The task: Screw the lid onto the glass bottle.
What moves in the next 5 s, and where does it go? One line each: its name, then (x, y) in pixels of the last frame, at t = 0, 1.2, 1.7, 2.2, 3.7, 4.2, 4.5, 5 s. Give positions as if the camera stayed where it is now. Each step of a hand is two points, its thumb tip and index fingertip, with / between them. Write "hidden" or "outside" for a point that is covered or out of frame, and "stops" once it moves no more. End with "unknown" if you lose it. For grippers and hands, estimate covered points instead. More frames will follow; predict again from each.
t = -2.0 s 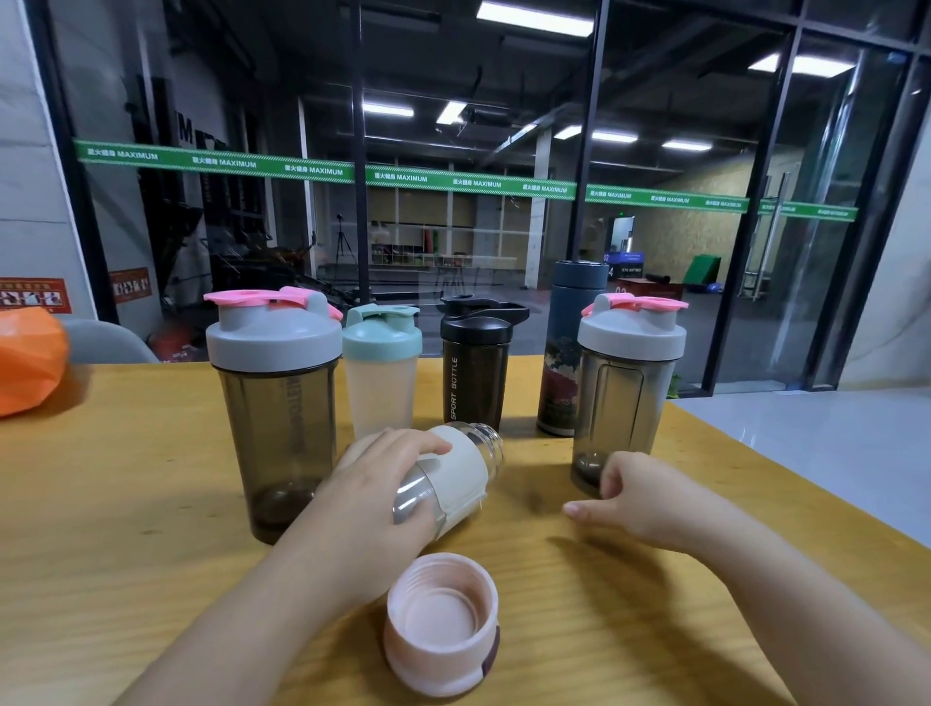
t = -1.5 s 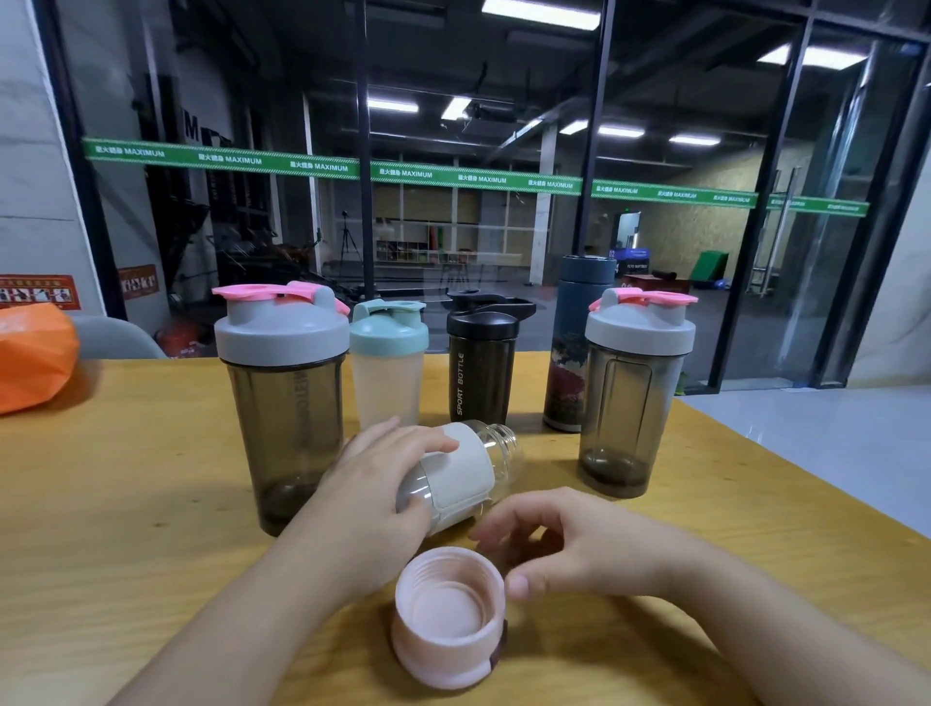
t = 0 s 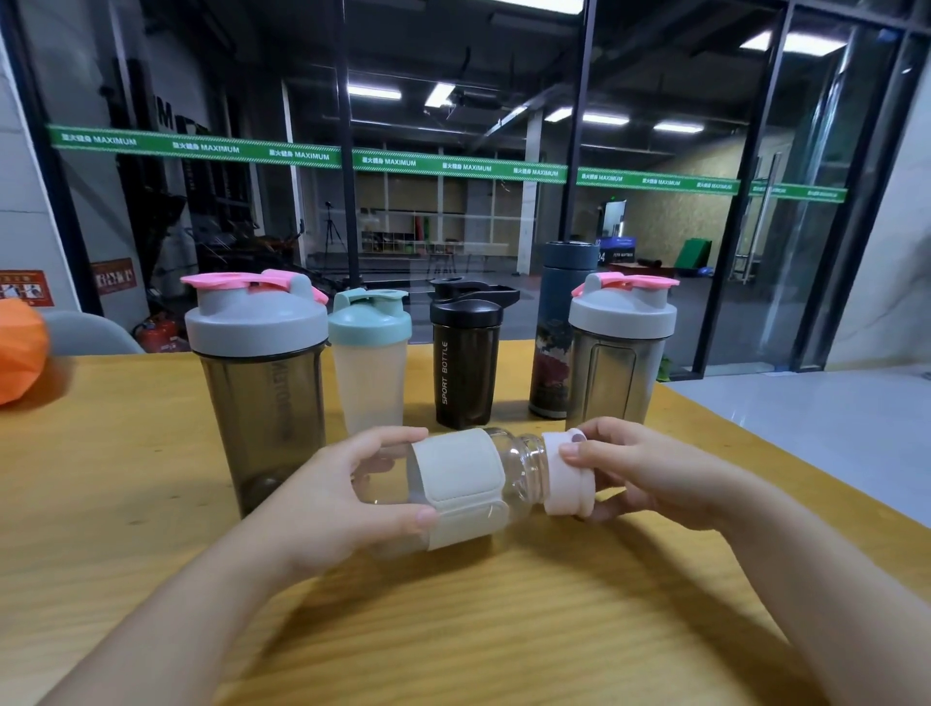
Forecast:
pale pink screw lid: (569, 473) (546, 462) (546, 470) stops
left hand: (441, 523)/(435, 430) (441, 472)/(387, 427) (423, 469)/(393, 417) (421, 469)/(395, 421) (406, 467)/(398, 433) stops
right hand: (558, 459)/(552, 448) (565, 489)/(530, 422) (550, 480)/(525, 433) (552, 438)/(531, 472) (553, 448)/(546, 489) (564, 536)/(529, 433) (553, 457)/(566, 513) (563, 534)/(528, 435)

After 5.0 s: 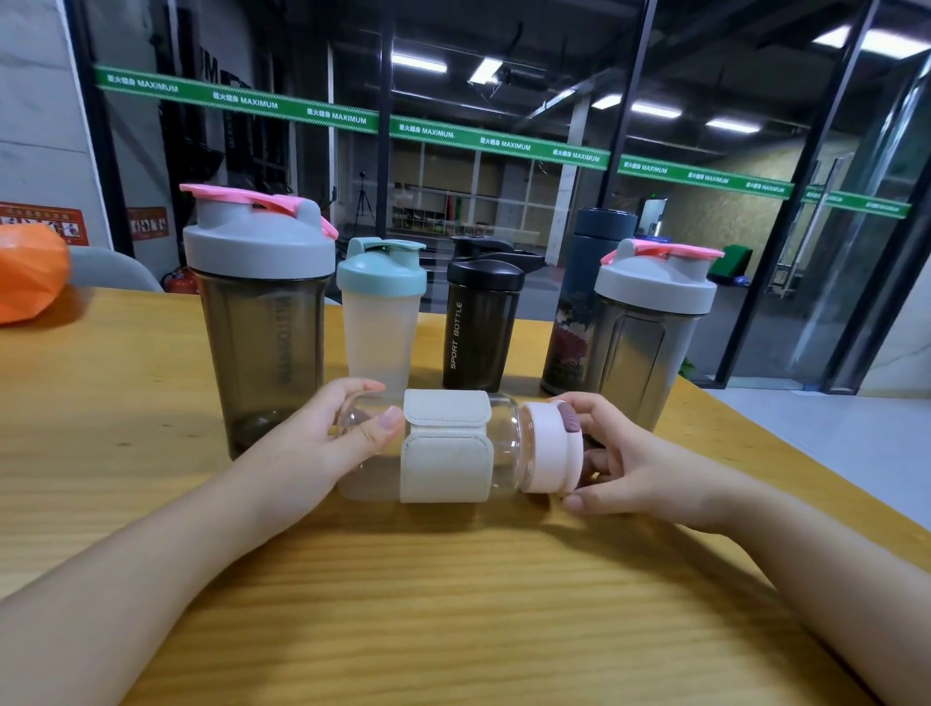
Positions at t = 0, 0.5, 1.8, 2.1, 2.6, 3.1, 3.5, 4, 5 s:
left hand: (396, 413)/(396, 380) (394, 417)/(396, 381) (397, 419)/(398, 384) (395, 418)/(398, 382) (397, 420)/(398, 384) (401, 421)/(401, 382) (396, 420)/(398, 385) (405, 406)/(399, 379) (421, 470)/(405, 386)
right hand: (562, 510)/(537, 404) (556, 462)/(529, 419) (555, 504)/(531, 407) (555, 434)/(553, 481) (553, 517)/(530, 400) (554, 463)/(531, 465) (551, 458)/(529, 430) (546, 493)/(527, 415) (569, 429)/(544, 453)

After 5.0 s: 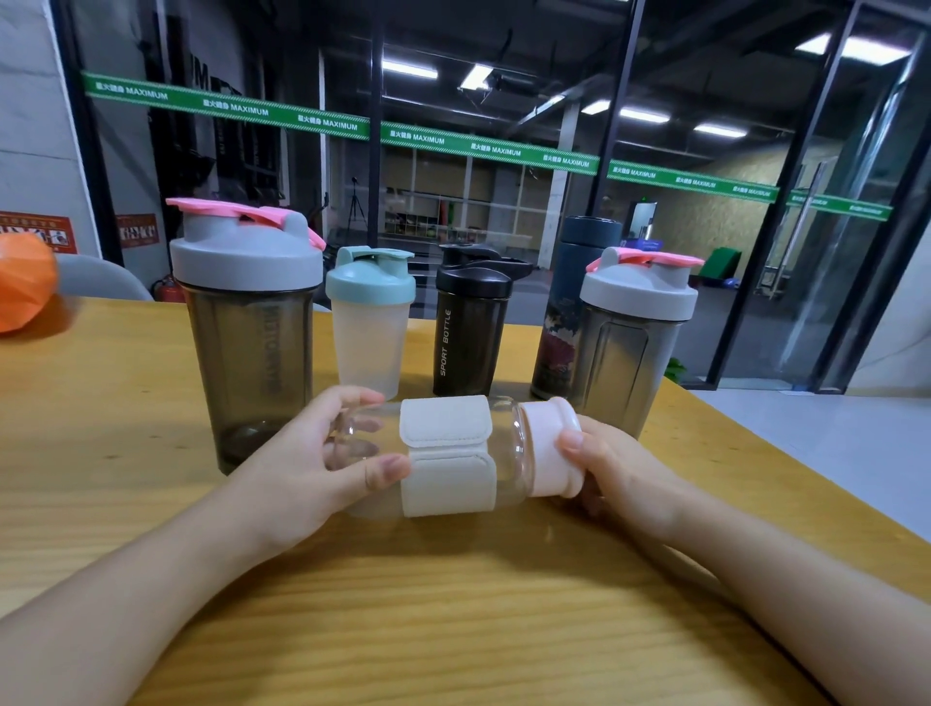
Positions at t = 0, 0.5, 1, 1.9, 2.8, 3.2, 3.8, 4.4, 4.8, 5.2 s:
glass bottle with cream sleeve: (441, 456) (457, 442) (426, 438) (421, 441) (421, 441) (419, 441) (423, 441) (433, 431) stops
pale pink screw lid: (553, 447) (566, 391) (458, 322) (432, 326) (432, 324) (430, 323) (434, 326) (444, 321) stops
left hand: (408, 479)/(393, 395) (443, 509)/(413, 388) (445, 495)/(410, 409) (438, 491)/(398, 407) (432, 484)/(396, 403) (434, 484)/(393, 399) (418, 497)/(399, 408) (450, 479)/(391, 396) (451, 475)/(390, 385) (413, 442)/(387, 375)
right hand: (555, 435)/(532, 458) (568, 385)/(546, 375) (422, 305)/(471, 260) (671, 225)/(611, 213) (700, 266)/(625, 250) (669, 250)/(673, 265) (627, 269)/(613, 250) (625, 257)/(618, 250) (611, 225)/(630, 196) (303, 167)/(317, 114)

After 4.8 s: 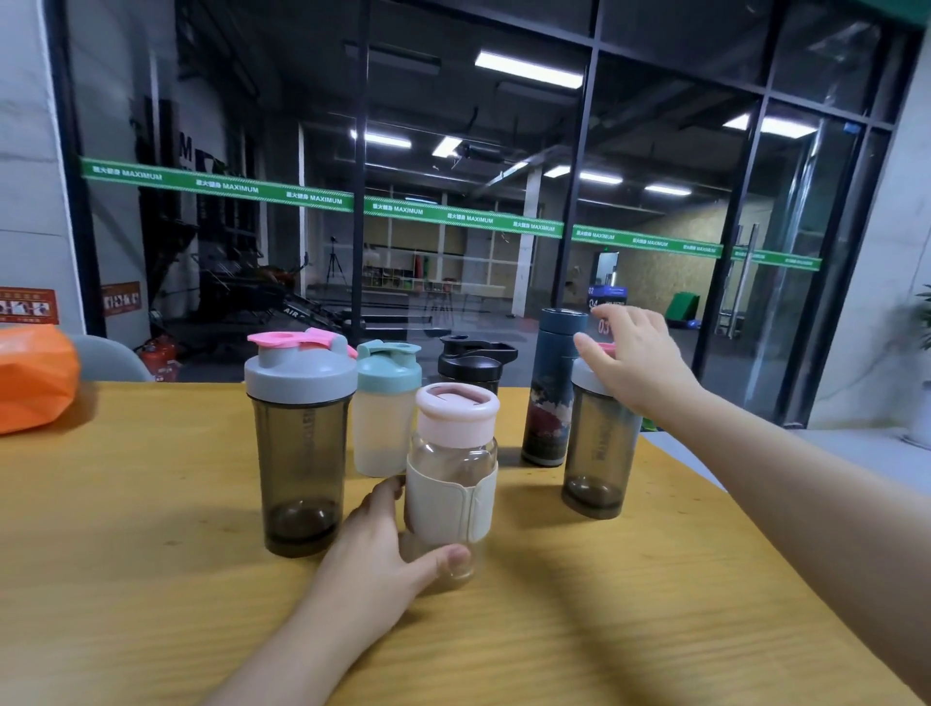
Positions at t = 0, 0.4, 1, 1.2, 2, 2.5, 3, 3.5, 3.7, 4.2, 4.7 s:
glass bottle with cream sleeve: (449, 504) (450, 505) (450, 504) (449, 505) (450, 504) (450, 504) (450, 504) (450, 504) (450, 504) (453, 507) (481, 501)
pale pink screw lid: (457, 413) (458, 414) (452, 418) (445, 422) (456, 413) (456, 413) (456, 413) (456, 413) (456, 413) (481, 411) (514, 401)
large smoky shaker with grey and pink lid: (301, 443) (301, 443) (298, 444) (299, 443) (388, 295) (529, 252) (619, 297) (668, 431) (681, 456) (669, 474) (670, 469)
left hand: (469, 543)/(411, 466) (436, 516)/(408, 458) (437, 530)/(409, 460) (436, 536)/(410, 458) (443, 542)/(409, 444) (433, 537)/(398, 446) (427, 518)/(395, 449) (424, 402)/(385, 345) (459, 356)/(433, 330) (519, 407)/(503, 402) (536, 393)/(508, 401)
right hand: (580, 331)/(592, 304) (359, 319)/(363, 273) (285, 365)/(280, 318) (268, 400)/(269, 326) (403, 285)/(422, 194) (549, 212)/(575, 138) (648, 233)/(652, 152) (669, 392)/(645, 304) (676, 423)/(650, 339) (668, 445)/(643, 365) (672, 442)/(645, 358)

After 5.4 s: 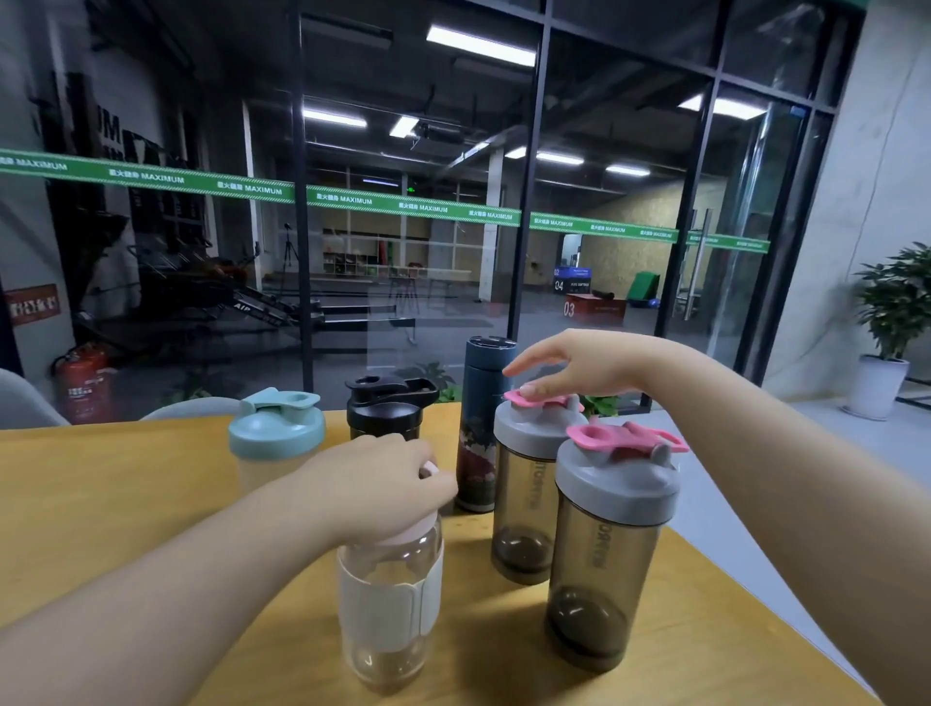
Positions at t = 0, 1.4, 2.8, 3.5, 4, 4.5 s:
glass bottle with cream sleeve: (390, 600) (402, 556) (405, 542) stops
pale pink screw lid: (415, 502) (410, 462) stops
black sport bottle: (386, 413) (386, 413) (386, 413) (411, 413) stops
left hand: (450, 467)/(439, 477) (443, 481)/(408, 411) (385, 367)/(364, 331) (391, 374)/(384, 393) (396, 380)/(399, 388) (317, 448)/(279, 353)
right hand: (515, 394)/(499, 374) (488, 406)/(487, 400) (475, 415)/(485, 404) stops

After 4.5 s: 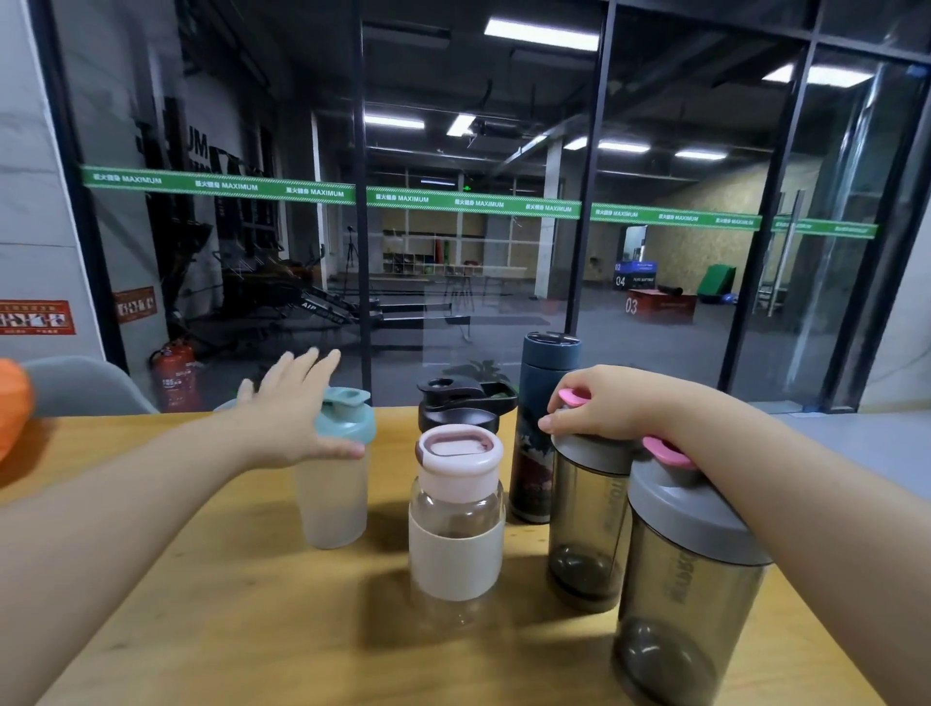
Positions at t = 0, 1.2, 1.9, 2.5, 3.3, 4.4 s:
large smoky shaker with grey and pink lid: (688, 575) (688, 575) (688, 575) (688, 575) (681, 582) (666, 585)
frosted shaker with teal lid: (333, 470) (323, 497) (351, 574) (460, 625) (479, 632) (486, 611)
left hand: (367, 448)/(332, 350) (346, 410)/(321, 390) (376, 454)/(368, 418) (498, 522)/(484, 472) (515, 570)/(467, 487) (355, 462)/(416, 475)
right hand: (533, 419)/(546, 406) (533, 418)/(545, 410) (533, 396)/(558, 419) (527, 425)/(557, 396) (660, 490)/(650, 448) (644, 514)/(626, 433)

